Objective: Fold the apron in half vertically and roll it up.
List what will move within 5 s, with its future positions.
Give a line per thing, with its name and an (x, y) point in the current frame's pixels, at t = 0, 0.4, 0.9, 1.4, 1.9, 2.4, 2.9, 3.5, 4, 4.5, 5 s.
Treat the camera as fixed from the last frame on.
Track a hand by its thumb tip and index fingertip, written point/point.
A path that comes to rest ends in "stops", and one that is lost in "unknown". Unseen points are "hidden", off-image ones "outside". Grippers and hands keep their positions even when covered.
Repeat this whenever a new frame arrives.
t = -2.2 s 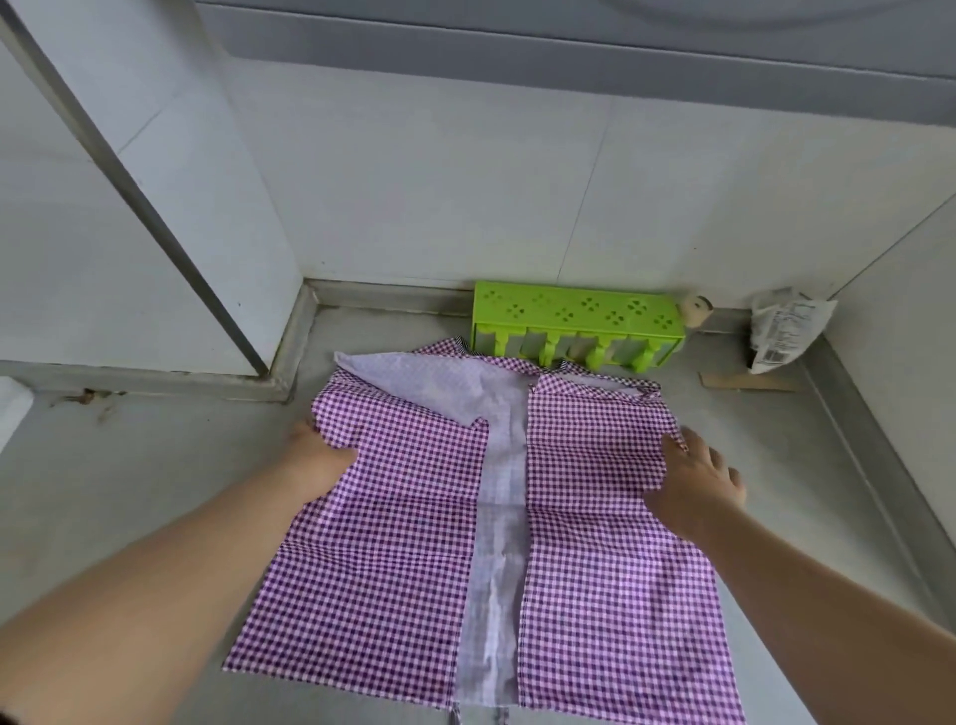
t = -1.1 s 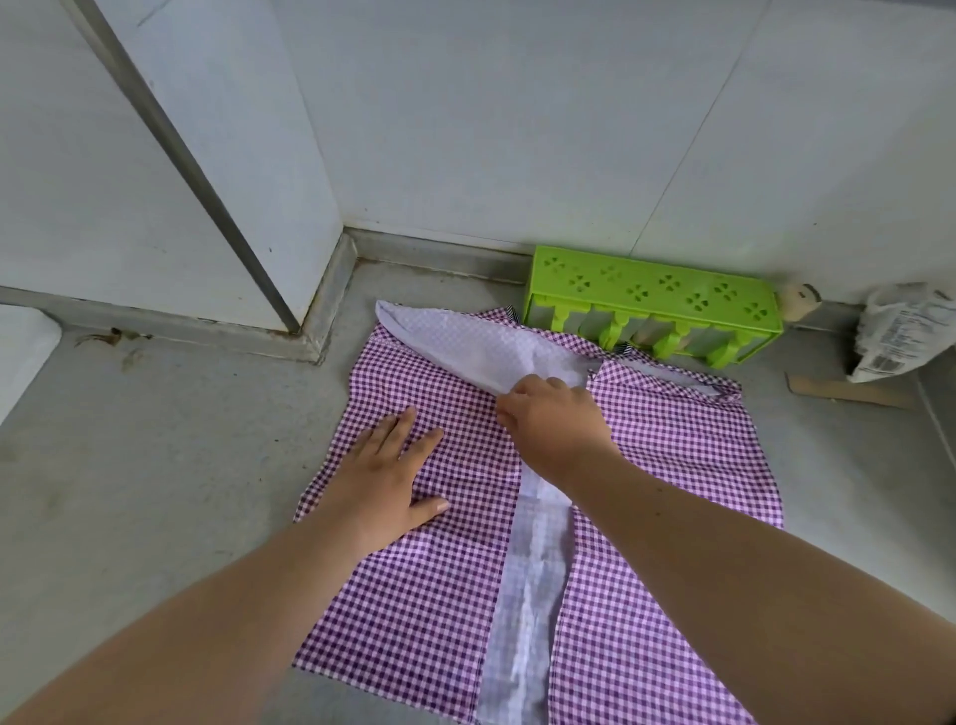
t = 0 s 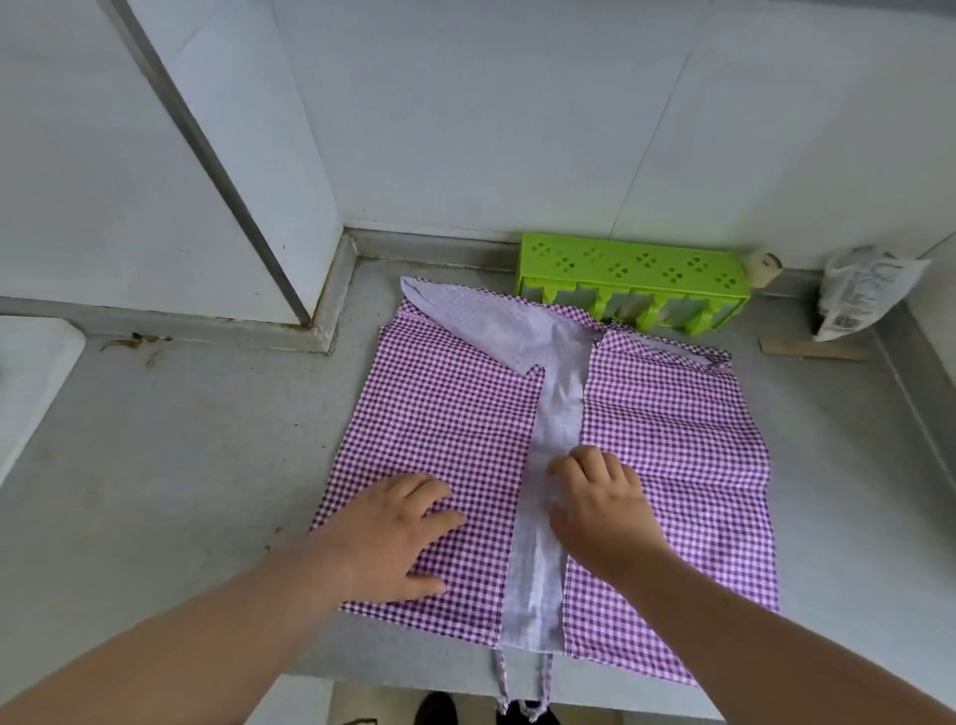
purple checkered apron: (553, 463) (553, 463) (543, 474) (534, 517) (498, 562) (486, 614) (490, 560) (494, 552) (498, 556) (501, 553) (504, 542)
left hand: (448, 579)/(465, 504) (416, 617)/(449, 524) (381, 617)/(431, 568) (382, 614)/(365, 620) (281, 663)/(315, 636) (311, 538)/(319, 554) (383, 473)/(382, 449) (454, 557)/(457, 461) (458, 563)/(458, 461) (459, 558)/(477, 443) (474, 545)/(468, 424)
right hand: (562, 505)/(562, 477) (572, 653)/(605, 558) (639, 682)/(605, 617) (665, 637)/(653, 632) (647, 695)/(639, 665) (638, 565)/(635, 554) (591, 464)/(578, 463) (506, 519)/(471, 500) (514, 409)/(512, 418) (541, 405)/(528, 378) (514, 483)/(513, 432)

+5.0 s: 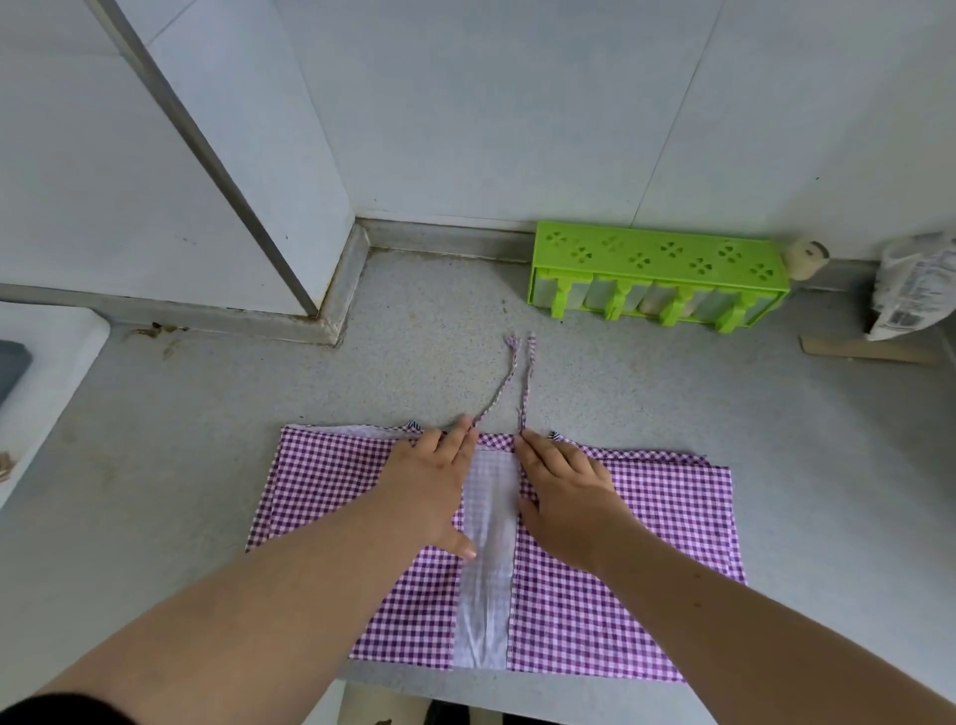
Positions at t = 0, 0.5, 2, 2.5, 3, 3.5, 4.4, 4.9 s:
purple checkered apron: (493, 547) (493, 547) (493, 547) (488, 545) (442, 514) (449, 534) (528, 531) (542, 517)
left hand: (474, 547)/(472, 421) (519, 577)/(530, 463) (330, 521)/(256, 497) (326, 550)/(312, 536) (271, 451)/(274, 444) (351, 422)/(375, 421) (541, 568)/(554, 543) (470, 565)/(484, 489)
right hand: (517, 485)/(519, 431) (553, 492)/(540, 429) (463, 579)/(488, 493) (460, 581)/(488, 490) (534, 565)/(568, 491) (527, 560)/(565, 484) (667, 440)/(587, 462) (631, 513)/(661, 488)

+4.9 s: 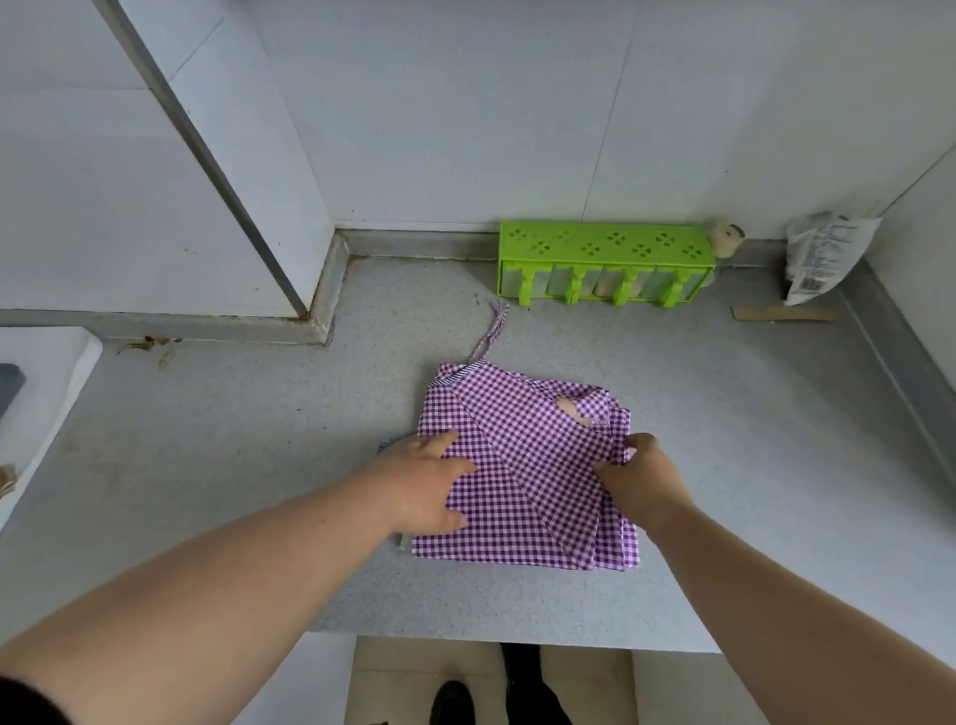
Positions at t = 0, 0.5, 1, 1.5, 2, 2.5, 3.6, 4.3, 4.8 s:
left hand: (467, 516)/(473, 454) (406, 481)/(405, 437) (428, 439)/(422, 439) (318, 375)/(346, 360) (501, 453)/(499, 431) (500, 544)/(524, 490) (500, 542)/(495, 429) (490, 551)/(510, 463) (458, 561)/(491, 486)
right hand: (602, 460)/(626, 439) (532, 531)/(536, 458) (554, 529)/(546, 458) (554, 531)/(546, 459) (542, 509)/(548, 459) (532, 404)/(536, 394) (550, 433)/(559, 389) (541, 483)/(542, 430) (539, 488)/(542, 430)

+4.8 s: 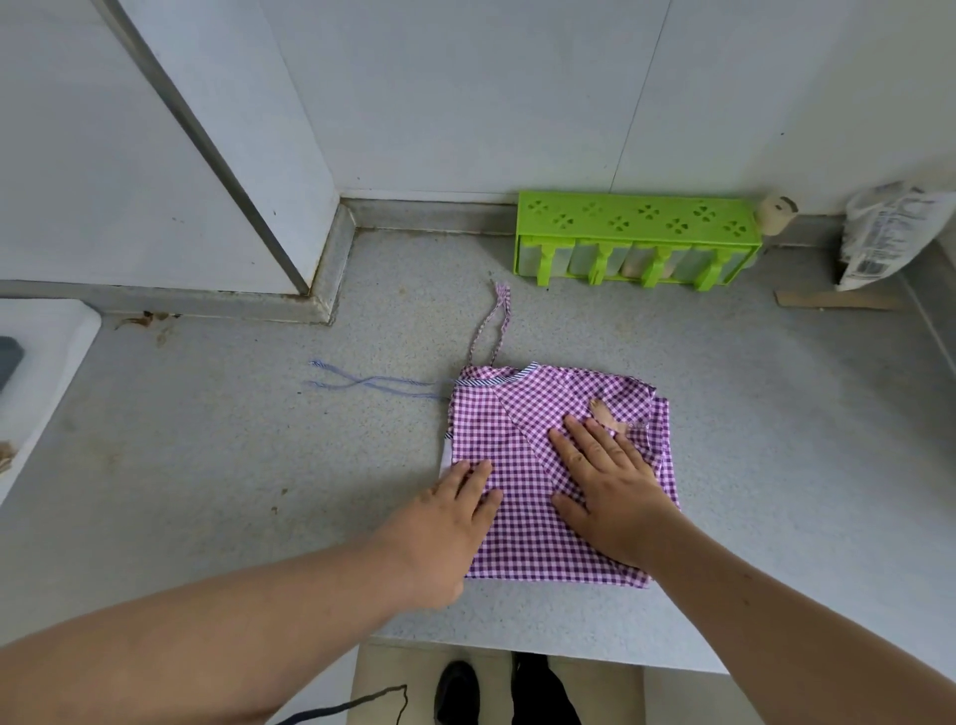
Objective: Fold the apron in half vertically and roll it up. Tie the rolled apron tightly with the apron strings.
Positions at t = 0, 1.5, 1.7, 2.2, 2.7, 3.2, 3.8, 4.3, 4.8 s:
purple checkered apron: (559, 474) (548, 432) (547, 428) (551, 442) (552, 446) (559, 442) (554, 443) (551, 443) (557, 435)
left hand: (461, 561)/(499, 482) (468, 417)/(453, 406) (480, 419)/(498, 361) (504, 413)/(511, 380) (498, 421)/(516, 396) (510, 410)/(505, 399) (476, 412)/(482, 407) stops
right hand: (551, 488)/(557, 424) (613, 399)/(617, 382) (609, 390)/(606, 359) (557, 411)/(558, 398) (555, 397)/(556, 407) (537, 403)/(526, 396) (573, 385)/(562, 352) (514, 365)/(509, 365) (523, 387)/(524, 380)

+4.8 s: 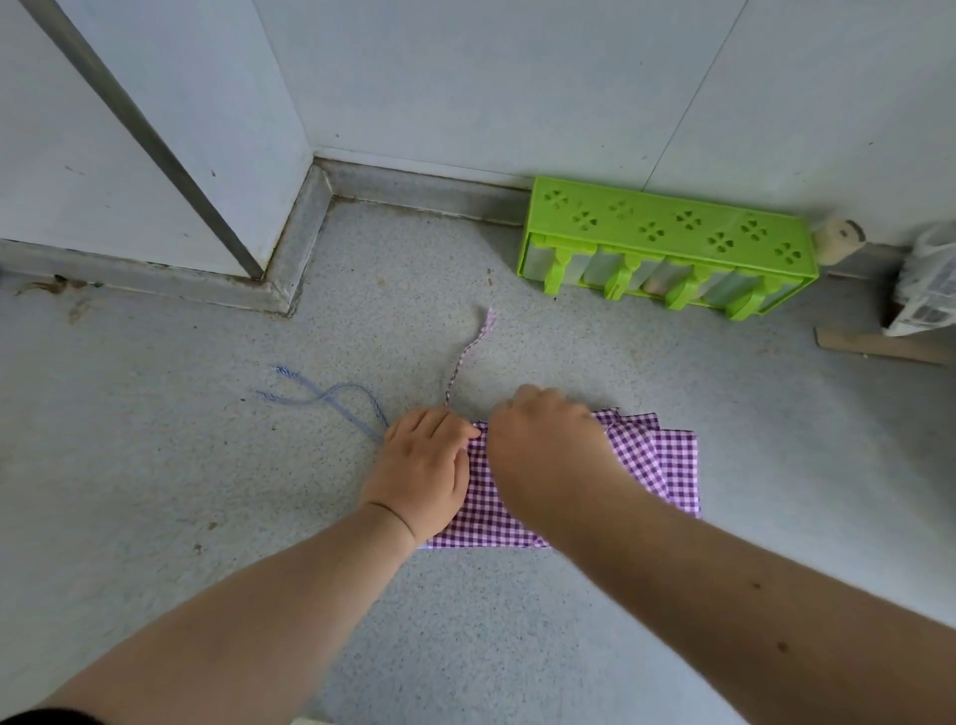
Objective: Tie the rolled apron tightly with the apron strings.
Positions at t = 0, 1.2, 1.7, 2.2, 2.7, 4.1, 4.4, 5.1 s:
purple checkered apron: (550, 481) (544, 541) (553, 538) (527, 558) (522, 557) (522, 561) (511, 548) (505, 549)
left hand: (453, 446)/(462, 445) (429, 399)/(479, 407) (453, 438)/(474, 439) (505, 431)/(486, 470) (454, 381)/(472, 409) (585, 503)/(532, 444) (579, 500)/(552, 466) (569, 495)/(534, 459)
right hand: (518, 434)/(519, 422) (544, 451)/(553, 481) (599, 439)/(592, 432) (575, 444)/(569, 465) (577, 444)/(574, 467) (586, 491)/(585, 493) (581, 495)/(590, 509) (618, 498)/(624, 531)

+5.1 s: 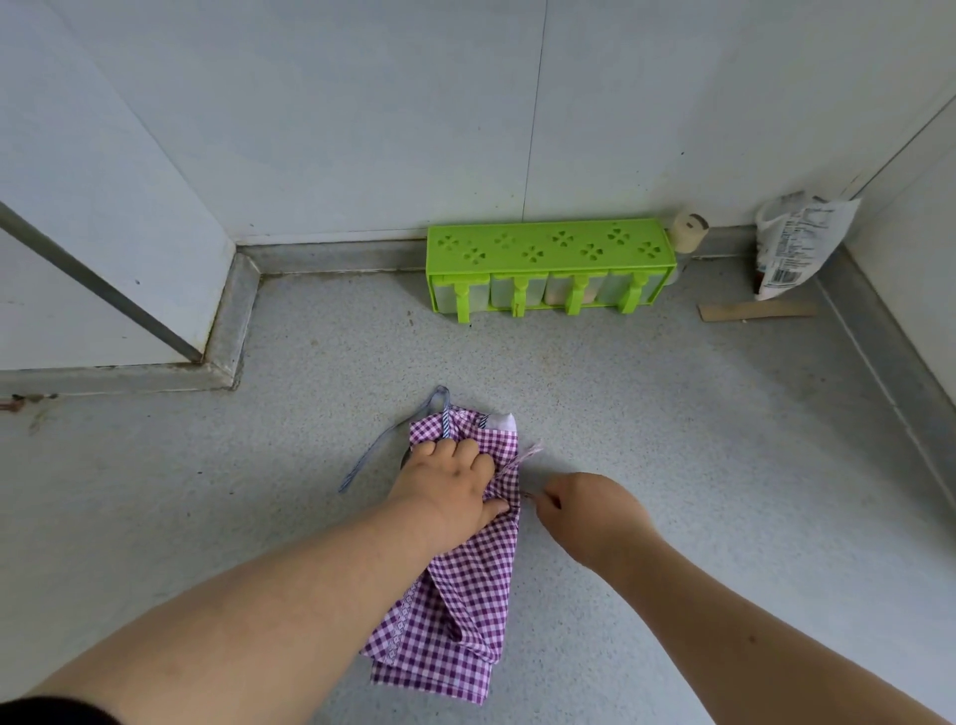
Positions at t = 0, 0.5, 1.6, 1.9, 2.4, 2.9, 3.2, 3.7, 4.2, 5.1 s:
purple checkered apron: (454, 556) (451, 555) (454, 557) (454, 557) (448, 567) (448, 566) (453, 568) (482, 558) (480, 560) (475, 560)
left hand: (504, 495)/(473, 470) (487, 464)/(477, 493) (502, 474)/(493, 473) (499, 468)/(488, 471) (501, 479)/(494, 480) (494, 468)/(486, 475) (498, 463)/(490, 468) (500, 456)/(493, 462) (500, 456)/(494, 463) (481, 434)/(487, 448)
right hand: (545, 488)/(553, 516) (513, 464)/(514, 467) (515, 492)/(506, 471) (513, 485)/(509, 483) (509, 462)/(515, 460) (489, 492)/(500, 504) (488, 482)/(509, 491) (493, 475)/(502, 472) (506, 472)/(515, 491) (524, 523)/(526, 538)

